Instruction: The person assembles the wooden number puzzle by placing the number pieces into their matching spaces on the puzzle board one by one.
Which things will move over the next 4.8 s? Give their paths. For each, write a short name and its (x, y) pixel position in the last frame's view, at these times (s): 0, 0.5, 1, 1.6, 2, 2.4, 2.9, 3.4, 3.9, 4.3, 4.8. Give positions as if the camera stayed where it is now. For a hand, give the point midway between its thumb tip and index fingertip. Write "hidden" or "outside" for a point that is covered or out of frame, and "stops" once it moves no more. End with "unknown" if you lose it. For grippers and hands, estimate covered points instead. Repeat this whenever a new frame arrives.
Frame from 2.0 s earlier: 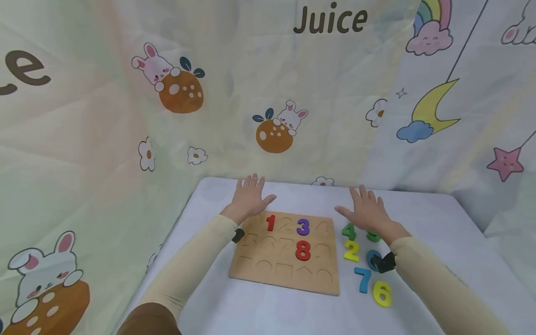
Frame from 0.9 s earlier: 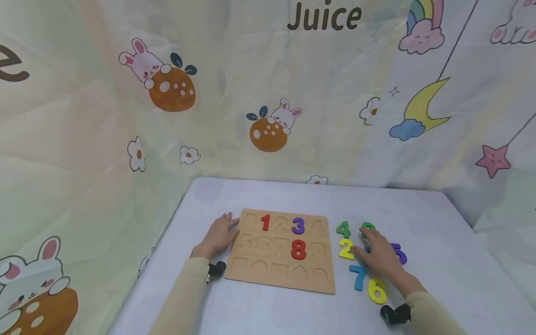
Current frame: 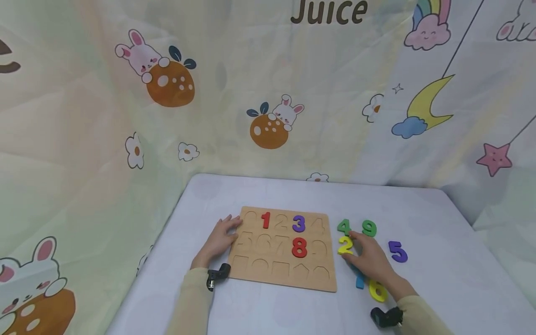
yellow wooden number 2: (345, 245) (332, 239) (312, 229) (294, 221) (285, 220) (281, 220) stops
left hand: (240, 229) (241, 229) (242, 235) (242, 239) stops
right hand: (348, 246) (333, 237) (313, 229) (295, 222) (286, 220) (282, 220) (281, 220) (282, 221) (281, 221) (281, 222) (291, 220)

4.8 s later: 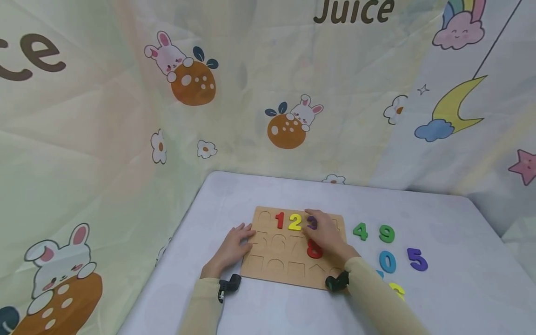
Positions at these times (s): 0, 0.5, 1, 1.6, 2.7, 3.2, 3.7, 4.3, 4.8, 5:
green wooden number 4: (360, 231) (360, 231) (360, 231) (361, 230) (350, 227) (340, 226) (334, 226) stops
right hand: (306, 221) (337, 220) (360, 226) (365, 228) (356, 226) (345, 226) (339, 225) (337, 226) (339, 226) (342, 226)

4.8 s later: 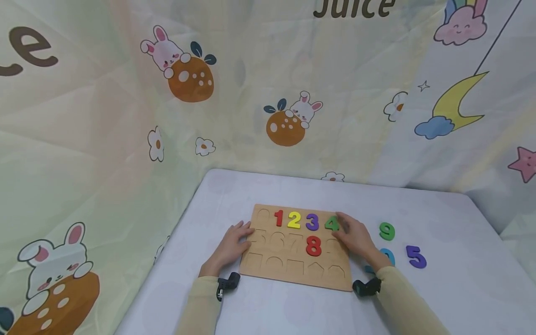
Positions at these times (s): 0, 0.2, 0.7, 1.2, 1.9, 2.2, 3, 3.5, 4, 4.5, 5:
blue wooden number 7: (369, 270) (369, 270) (369, 270) (369, 270) (374, 271) (374, 274) (371, 269) (358, 254) (343, 245) (336, 243) (322, 242)
right hand: (338, 223) (341, 224) (346, 230) (353, 245) (364, 267) (367, 275) (370, 269) (357, 255) (342, 246) (335, 243) (320, 242)

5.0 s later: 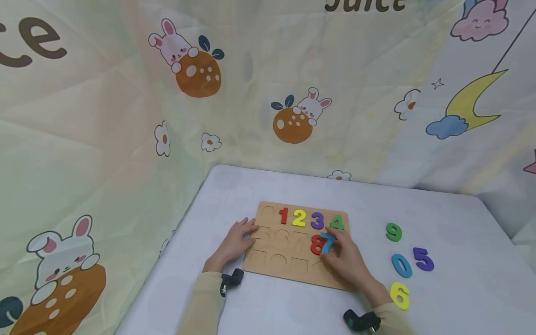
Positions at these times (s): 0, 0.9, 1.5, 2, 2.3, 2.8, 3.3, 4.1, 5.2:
blue wooden number 7: (327, 242) (309, 240) (303, 239) stops
right hand: (326, 242) (308, 240) (303, 240) (301, 240) (300, 240) (305, 236) (314, 230) (345, 228) (395, 246)

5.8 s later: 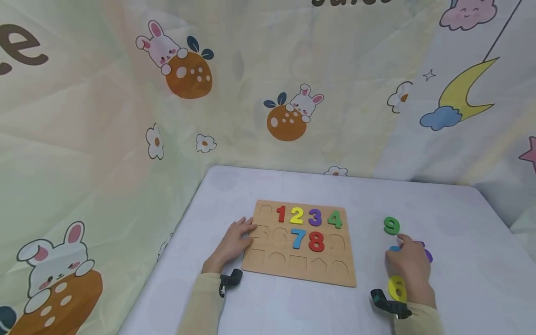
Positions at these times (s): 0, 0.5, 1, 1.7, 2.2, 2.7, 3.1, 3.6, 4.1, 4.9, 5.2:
blue wooden number 0: (394, 249) (383, 246) (381, 247) (375, 245) (372, 241) (370, 240) (363, 237) (348, 234) (333, 229) (315, 224) (305, 220)
right hand: (400, 246) (380, 241) (381, 245) (374, 242) (372, 239) (371, 237) (364, 235) (350, 234) (333, 230) (313, 224) (304, 220)

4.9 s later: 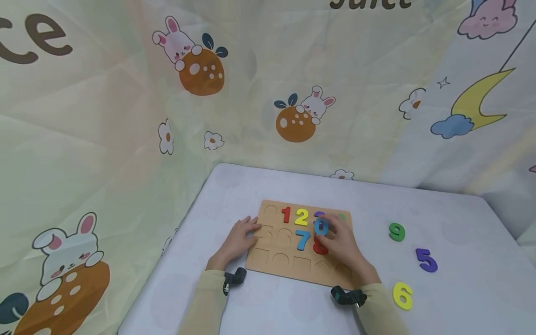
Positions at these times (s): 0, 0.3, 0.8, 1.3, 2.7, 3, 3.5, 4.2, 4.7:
blue wooden number 0: (322, 226) (311, 222) (296, 217) (283, 215) (272, 212) stops
right hand: (319, 226) (310, 222) (296, 217) (282, 214) (272, 210) (272, 210) (278, 210) (307, 210) (325, 212)

